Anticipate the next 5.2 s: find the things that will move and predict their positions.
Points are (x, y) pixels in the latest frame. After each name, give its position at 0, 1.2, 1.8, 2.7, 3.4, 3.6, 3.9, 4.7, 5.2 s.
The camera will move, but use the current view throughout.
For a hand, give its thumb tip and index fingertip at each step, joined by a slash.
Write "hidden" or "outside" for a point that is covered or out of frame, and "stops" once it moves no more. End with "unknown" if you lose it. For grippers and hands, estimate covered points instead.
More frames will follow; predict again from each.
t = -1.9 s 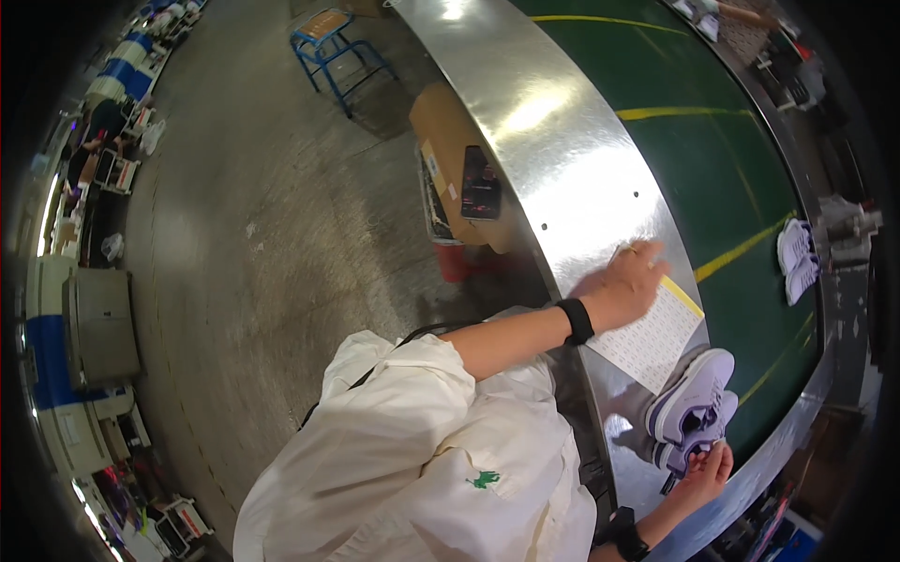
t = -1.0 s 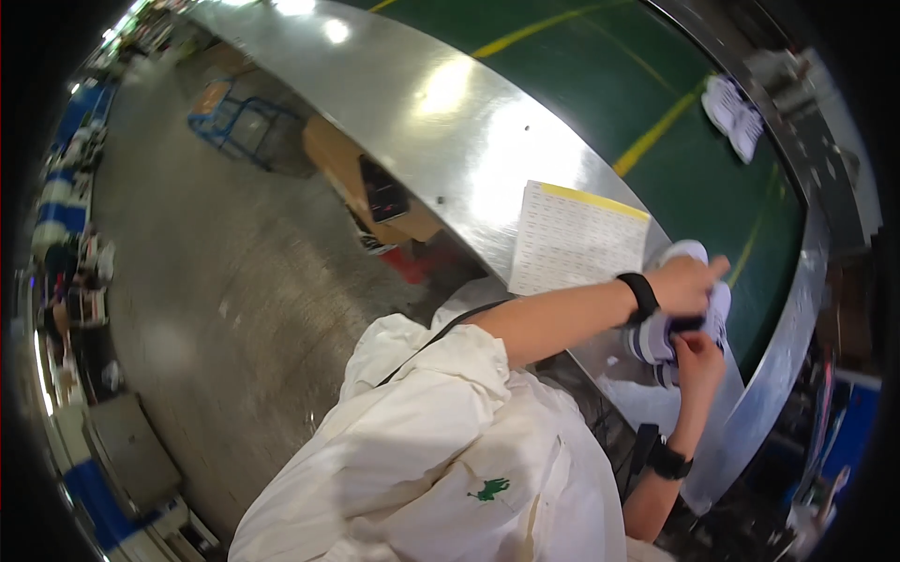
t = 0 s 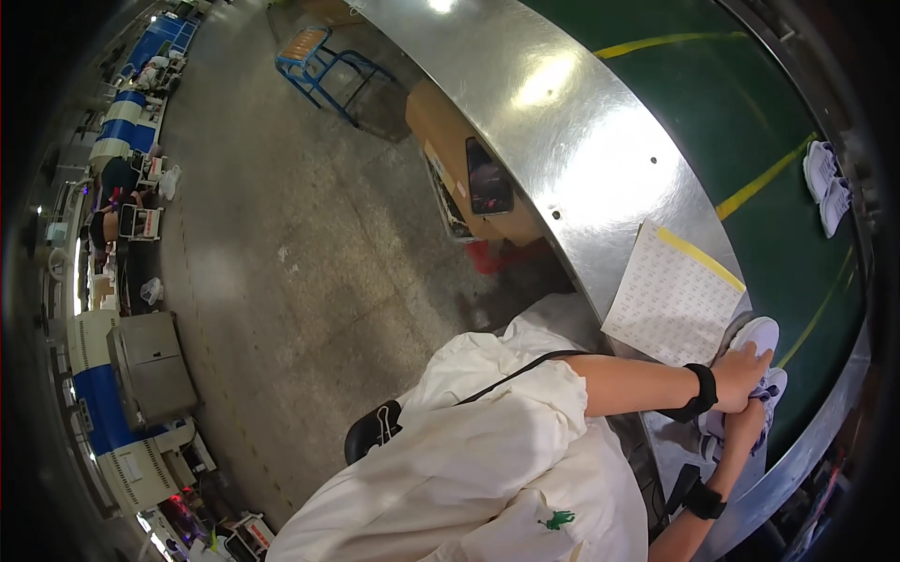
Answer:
white sticker sheet with yellow edge: (672, 299) (672, 299) (672, 299) (689, 288) (682, 296) stops
pair of lavender sneakers: (742, 385) (749, 383) (748, 388) (743, 384) (744, 381) (742, 382) (739, 389) (837, 351) (836, 287)
left hand: (737, 395)/(762, 349) (730, 398)/(760, 354) (705, 353)/(724, 328) (653, 324)/(672, 319) (498, 192)/(492, 193) (483, 172)/(478, 173) (535, 253)/(530, 252) (649, 320)/(657, 305) (652, 323)/(660, 310)
right hand: (733, 396)/(739, 404) (727, 396)/(733, 402) (759, 395)/(762, 387) (722, 397)/(749, 380) (725, 434)/(749, 430) (710, 436)/(743, 416) (716, 425)/(741, 411) (868, 352)/(865, 349) (833, 289)/(835, 273)

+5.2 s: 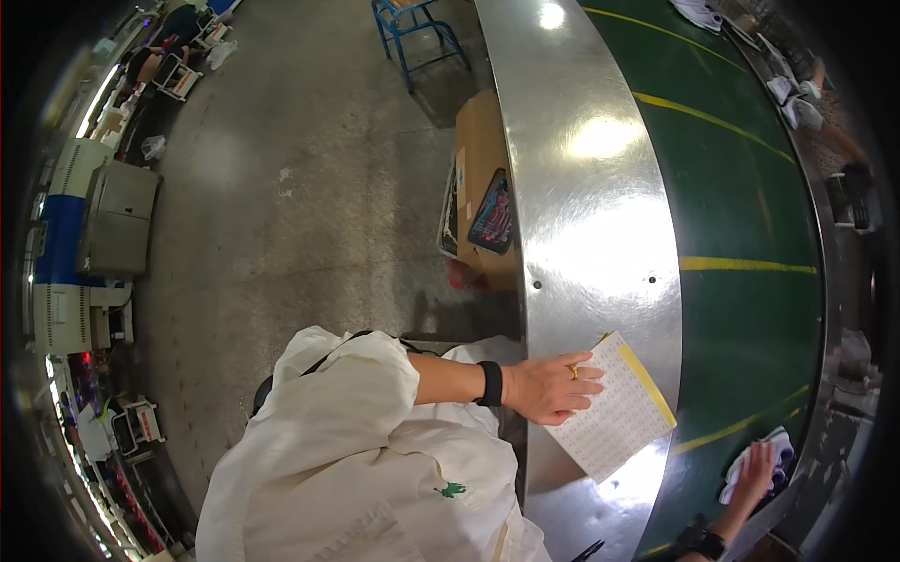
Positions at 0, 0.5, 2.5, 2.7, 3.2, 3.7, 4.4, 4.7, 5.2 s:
white sticker sheet with yellow edge: (609, 407) (615, 412) (569, 450) (573, 444) (571, 450) (567, 459) (569, 463) (572, 467) (588, 449)
left hand: (572, 415)/(586, 408) (551, 360)/(553, 352) (598, 384)/(604, 381) (600, 387)/(602, 383) (614, 399)/(610, 395) (616, 403)/(604, 405) (612, 404)/(604, 406) (614, 402)/(607, 404) (606, 385)/(611, 386)
right hand: (755, 464)/(764, 452) (591, 440)/(610, 427) (606, 399)/(612, 390) (604, 401)/(609, 395) (617, 410)/(623, 405) (611, 418)/(619, 411) (609, 415)/(617, 414) (616, 420)/(620, 420) (672, 475)/(681, 474)

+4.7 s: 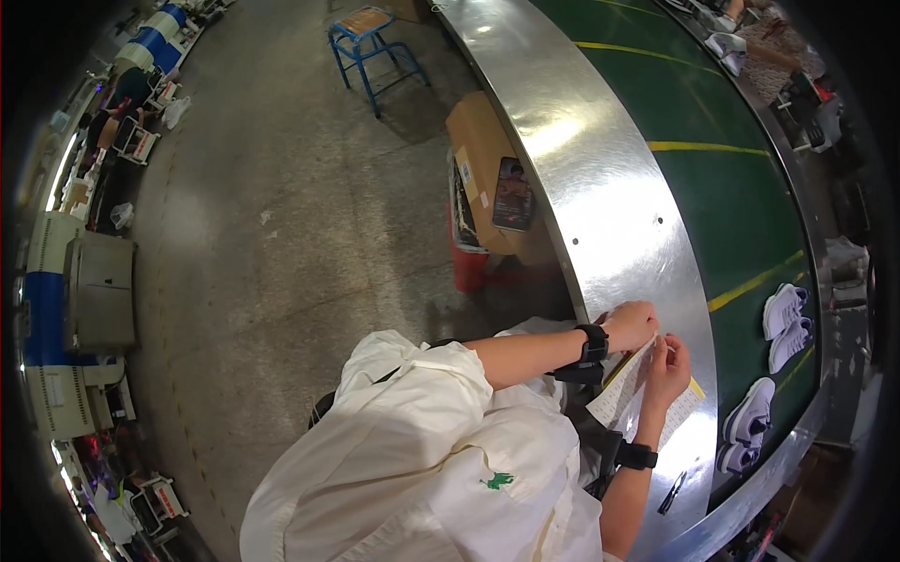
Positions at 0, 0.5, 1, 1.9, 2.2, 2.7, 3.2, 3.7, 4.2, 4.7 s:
white sticker sheet with yellow edge: (638, 396) (646, 377) (647, 343) (629, 352) (639, 329) stops
pair of lavender sneakers: (745, 426) (745, 426) (749, 410) (674, 388) (659, 388) (665, 384) (666, 383) (663, 382) (664, 380) (655, 382)
left hand: (655, 323)/(649, 328) (641, 314)/(646, 314) (613, 281)/(630, 259) (619, 347)/(638, 325) (635, 332)/(653, 314) (661, 388)/(695, 360) (675, 388)/(698, 349) (676, 383)/(696, 346) (647, 387)/(671, 330) (633, 379)/(662, 327)
right hand: (661, 339)/(663, 340) (724, 370)/(730, 370) (749, 426)/(775, 449) (670, 431)/(721, 423) (687, 462)/(719, 460) (651, 412)/(653, 413) (654, 406)/(652, 403) (648, 397)/(650, 393) (639, 392)/(645, 393) (633, 390)/(637, 395)

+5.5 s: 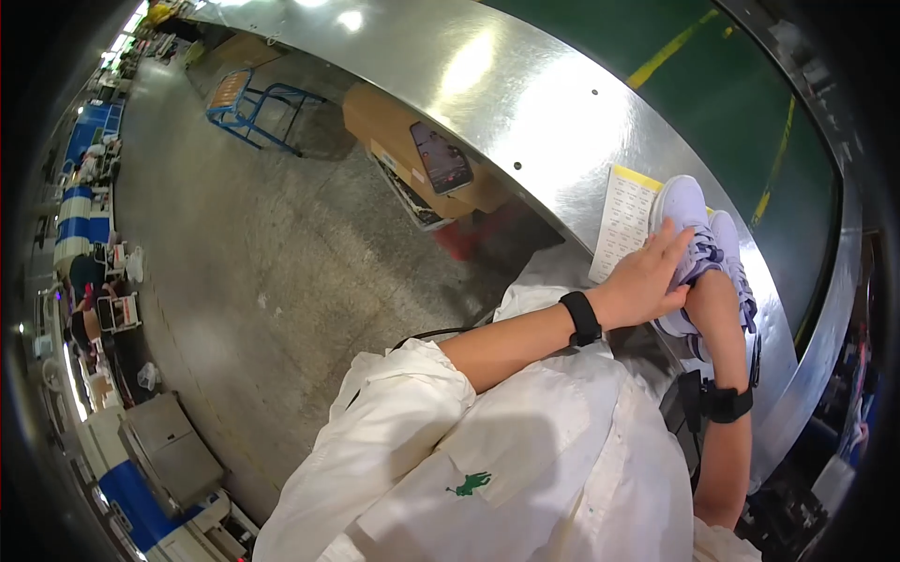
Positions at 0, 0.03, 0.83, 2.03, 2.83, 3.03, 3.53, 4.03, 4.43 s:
white sticker sheet with yellow edge: (631, 225) (631, 225) (631, 225) (631, 225) (631, 225) (631, 225) (631, 225) (667, 235) (670, 253)
pair of lavender sneakers: (700, 263) (701, 264) (707, 271) (745, 277) (765, 233) (810, 172) (794, 120) (793, 103) (793, 103)
left hand: (678, 292)/(685, 228) (677, 292)/(685, 229) (676, 285)/(684, 230) (677, 284)/(679, 226) (609, 247)/(619, 217) (613, 248)/(621, 218) (603, 279)/(611, 243) (625, 254)/(632, 223) (635, 238)/(637, 204)
right hand: (685, 286)/(692, 287) (685, 286)/(692, 287) (678, 321)/(698, 286) (713, 332)/(736, 315) (713, 265)/(726, 261) (814, 175)/(799, 178) (817, 113)/(810, 110) (689, 236)/(698, 205) (700, 244)/(712, 233)

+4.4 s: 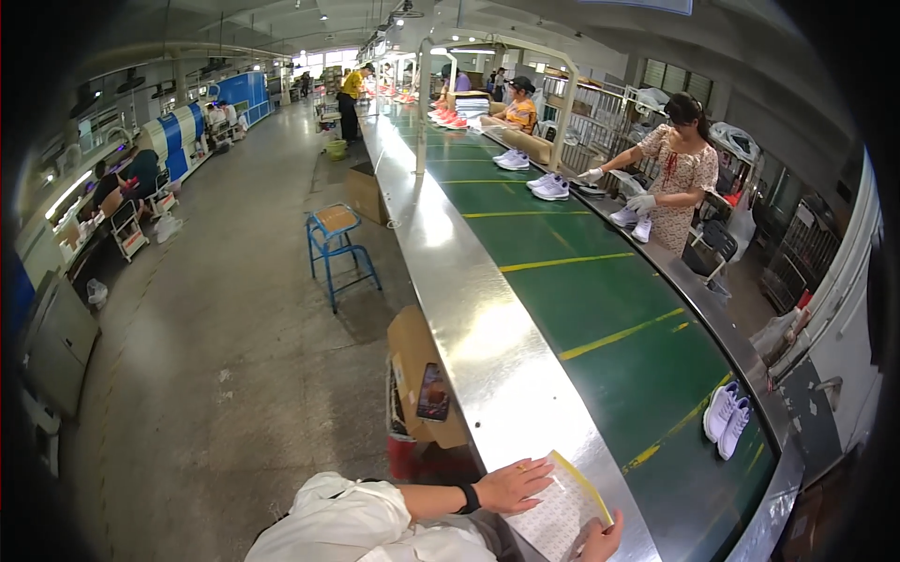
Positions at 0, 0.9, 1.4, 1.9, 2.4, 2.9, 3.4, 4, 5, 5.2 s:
white sticker sheet with yellow edge: (557, 513) (551, 522) (539, 528) (547, 520) (548, 526) (543, 540) (550, 544) (529, 550) (543, 552) (544, 557)
left hand: (537, 501)/(549, 478) (546, 465)/(545, 454) (536, 470)/(536, 467) (536, 468)/(537, 467) (532, 466)/(531, 465) (535, 476)/(535, 469) (566, 539)/(577, 515) (570, 546)/(563, 538) (549, 505)/(556, 493) (549, 536)/(570, 519)
right hand: (594, 520)/(610, 514) (606, 538)/(600, 536) (601, 541)/(594, 539) (596, 545)/(611, 542) (596, 544)/(598, 546) (603, 549)/(596, 550) (601, 548)/(593, 546) (605, 549)/(612, 545) (587, 547)/(585, 548) (586, 549)/(585, 549)

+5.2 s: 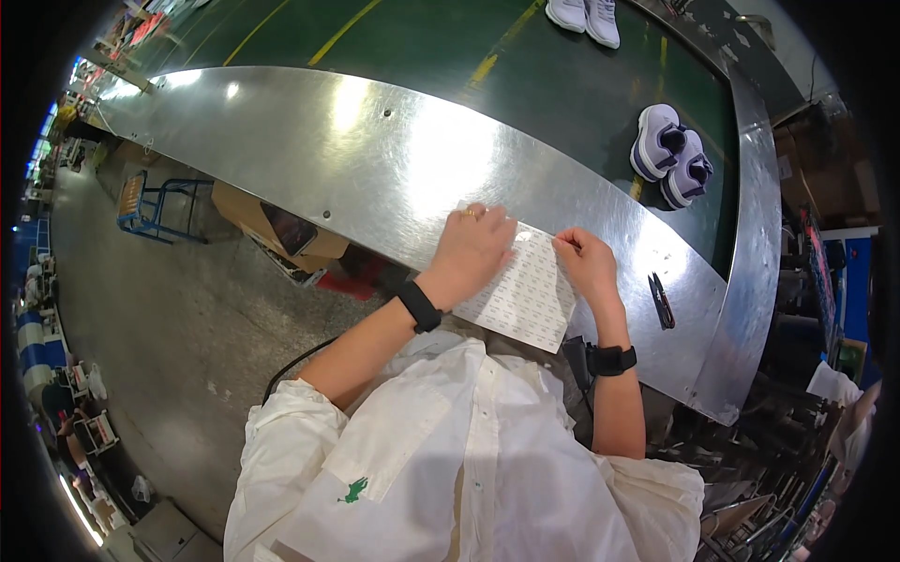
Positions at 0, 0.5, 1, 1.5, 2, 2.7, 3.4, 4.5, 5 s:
white sticker sheet with yellow edge: (512, 285) (514, 278) (532, 274) (516, 278) (519, 274) (518, 239) stops
pair of lavender sneakers: (671, 156) (671, 156) (671, 156) (671, 156) (671, 156) (639, 130) (556, 231) (526, 205) (514, 192)
left hand: (503, 254)/(508, 220) (508, 266)/(510, 221) (530, 269)/(526, 223) (514, 267)/(515, 222) (512, 261)/(510, 218) (513, 244)/(502, 202) (514, 228)/(498, 188) (582, 193)/(573, 165) (570, 205)/(562, 160)
right hand: (559, 242)/(559, 243) (595, 255)/(594, 247) (593, 271)/(592, 251) (586, 256)/(585, 245) (611, 239)/(611, 239) (635, 155)/(654, 109) (583, 275)/(598, 207) (590, 230)/(590, 228) (572, 230)/(570, 228)

